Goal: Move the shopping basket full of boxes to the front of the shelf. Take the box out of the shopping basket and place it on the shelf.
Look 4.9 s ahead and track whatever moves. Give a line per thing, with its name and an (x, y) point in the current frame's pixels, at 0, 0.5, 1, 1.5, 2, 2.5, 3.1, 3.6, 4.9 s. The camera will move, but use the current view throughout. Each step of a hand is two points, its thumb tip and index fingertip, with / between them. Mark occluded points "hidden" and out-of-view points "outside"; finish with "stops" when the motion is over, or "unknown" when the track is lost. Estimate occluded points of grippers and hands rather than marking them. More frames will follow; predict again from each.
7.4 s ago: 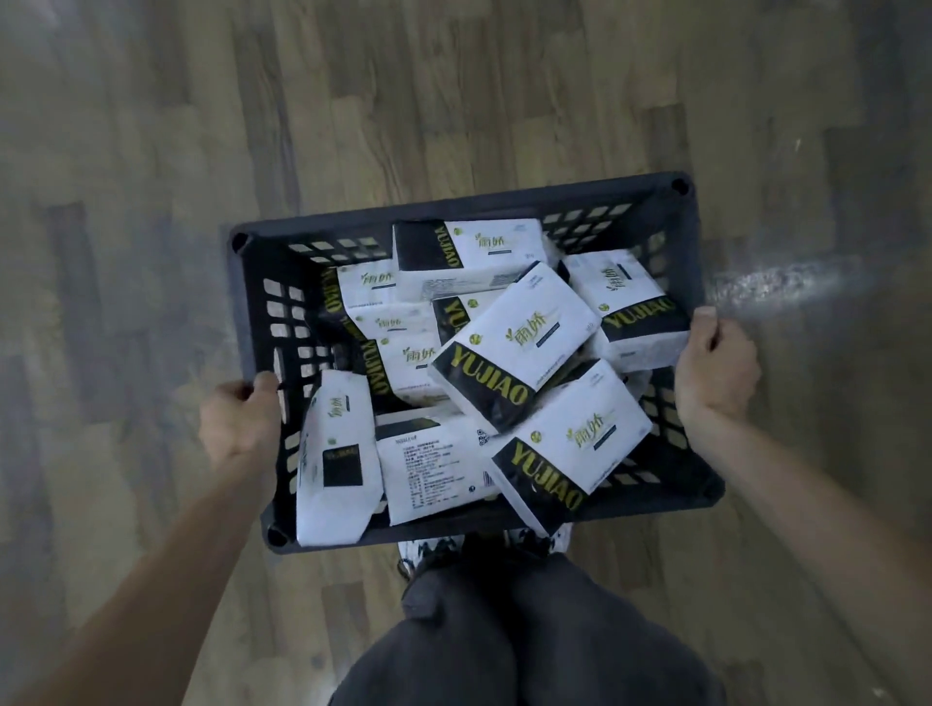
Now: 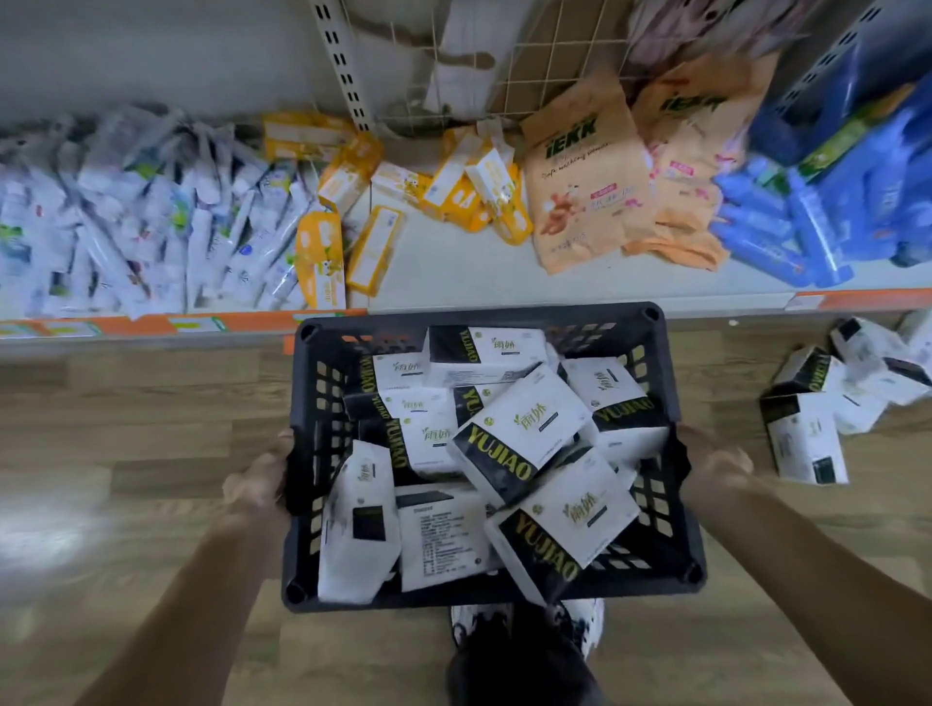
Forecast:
black plastic shopping basket: hidden (494, 434) (520, 393) stops
white and black YUJIAO box: (520, 434) (520, 434) (520, 434) (520, 434) (520, 434) (520, 434) (520, 434) (529, 404) hidden
white and black YUJIAO box: (562, 525) (562, 525) (562, 525) (562, 525) (562, 525) (562, 525) (562, 525) (558, 496) hidden

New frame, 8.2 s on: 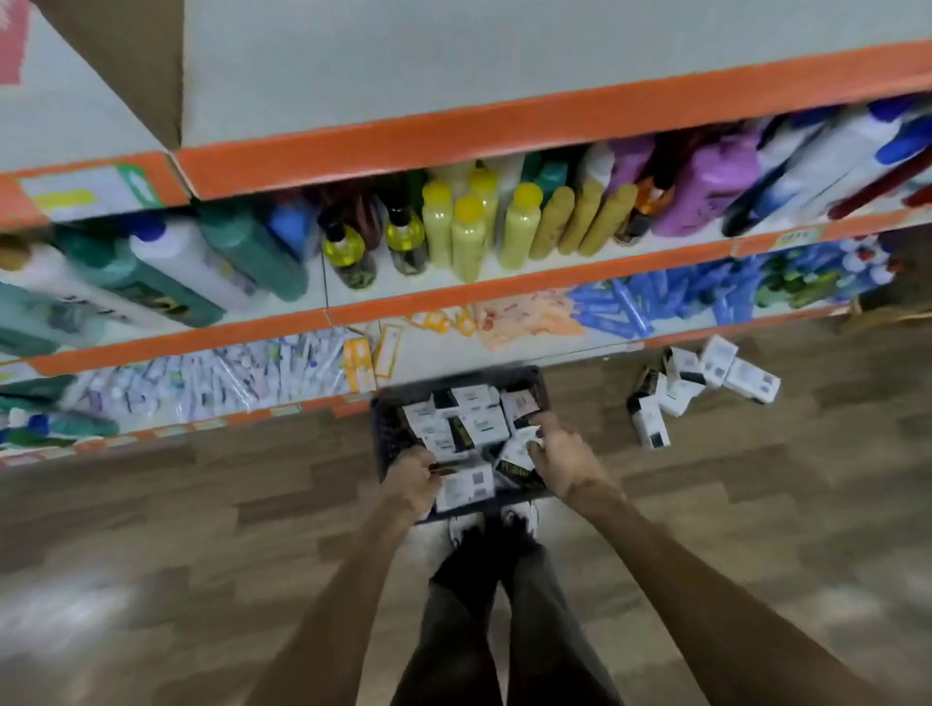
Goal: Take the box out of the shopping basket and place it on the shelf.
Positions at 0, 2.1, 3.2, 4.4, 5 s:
white and black YUJIAO box: (479, 428) (447, 245) outside outside outside
white and black YUJIAO box: (520, 408) (586, 263) outside outside outside
left hand: (432, 475)/(430, 461) (434, 285)/(406, 299) (308, 32)/outside outside (307, 57)/(213, 23)
right hand: (533, 446)/(531, 423) (563, 290)/(567, 321) outside outside outside

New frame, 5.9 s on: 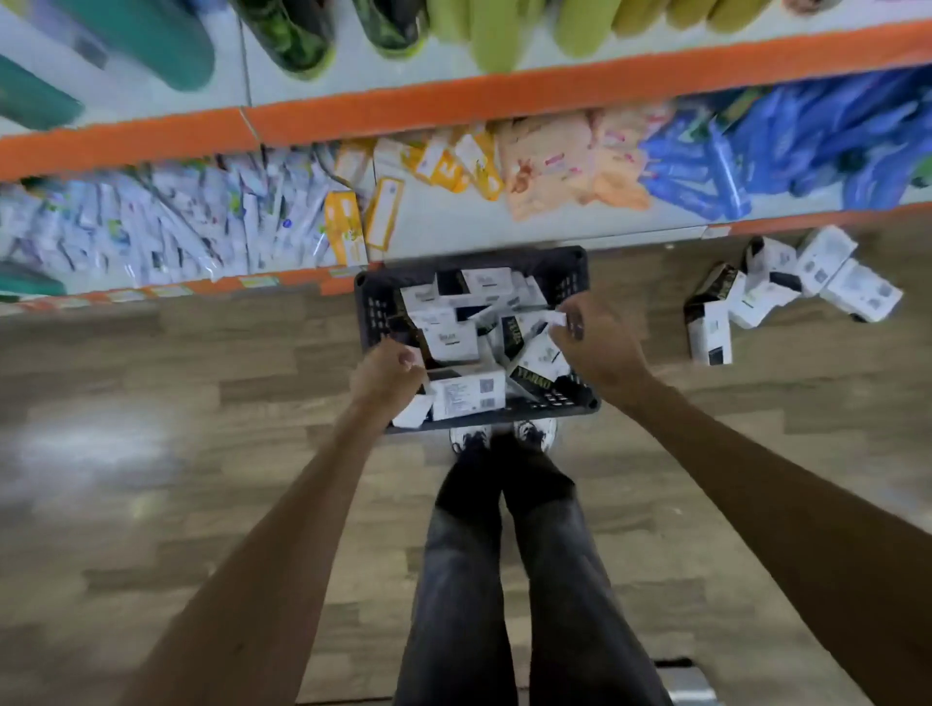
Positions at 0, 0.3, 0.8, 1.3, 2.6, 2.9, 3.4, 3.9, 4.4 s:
white and black YUJIAO box: (412, 405) (412, 405) (422, 368) (434, 314) hidden hidden hidden hidden hidden
white and black YUJIAO box: (467, 392) (467, 392) (464, 389) (493, 328) hidden hidden hidden hidden hidden
left hand: (410, 376)/(413, 381) (425, 400)/(394, 386) (432, 404)/(404, 381) (435, 350)/(400, 312) unknown
right hand: (555, 322)/(561, 311) (521, 375)/(527, 358) (484, 397)/(486, 363) (521, 344)/(539, 313) unknown

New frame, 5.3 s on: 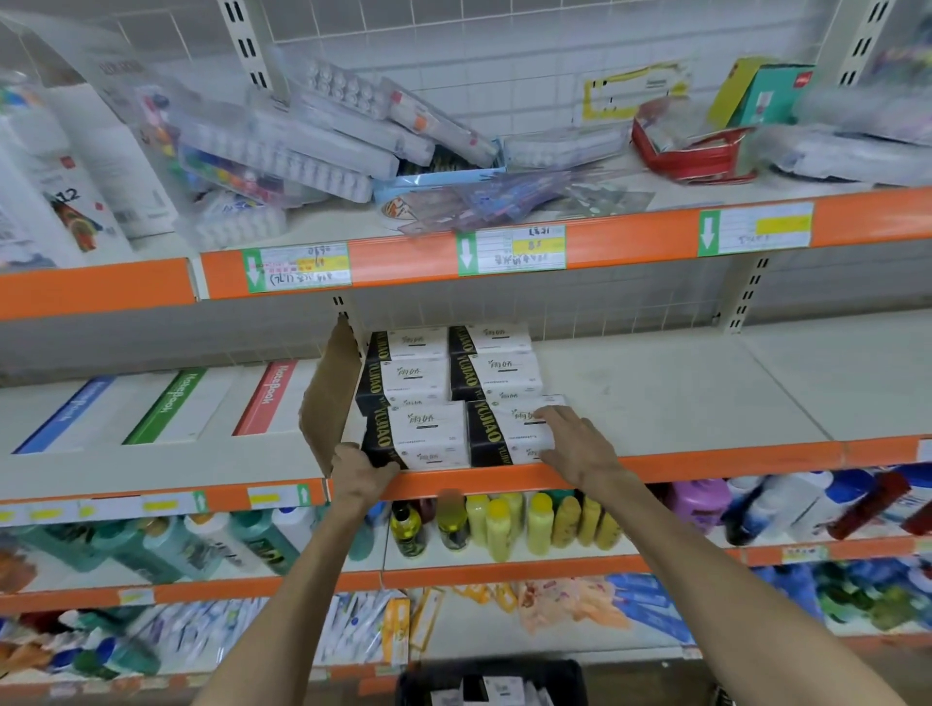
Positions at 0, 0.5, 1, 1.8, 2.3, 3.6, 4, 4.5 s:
white and black YUJIAO box: (517, 431) (495, 423) (503, 420) stops
white and black YUJIAO box: (494, 690) (494, 690) (494, 690) (494, 690) (494, 690) (494, 693) (470, 638) (390, 559)
white and black YUJIAO box: outside outside outside outside outside outside (565, 667) (543, 568)
left hand: (396, 468)/(360, 460) (372, 452)/(351, 442) (379, 494)/(365, 460) (466, 674)/(457, 655) outside (479, 699)/(467, 657) (448, 638)/(444, 601) (375, 557)/(368, 516)
right hand: (551, 451)/(536, 415) (532, 446)/(513, 406) (536, 461)/(539, 423) (548, 686)/(556, 651) outside outside/(582, 697) (554, 679)/(579, 616) (560, 580)/(565, 538)

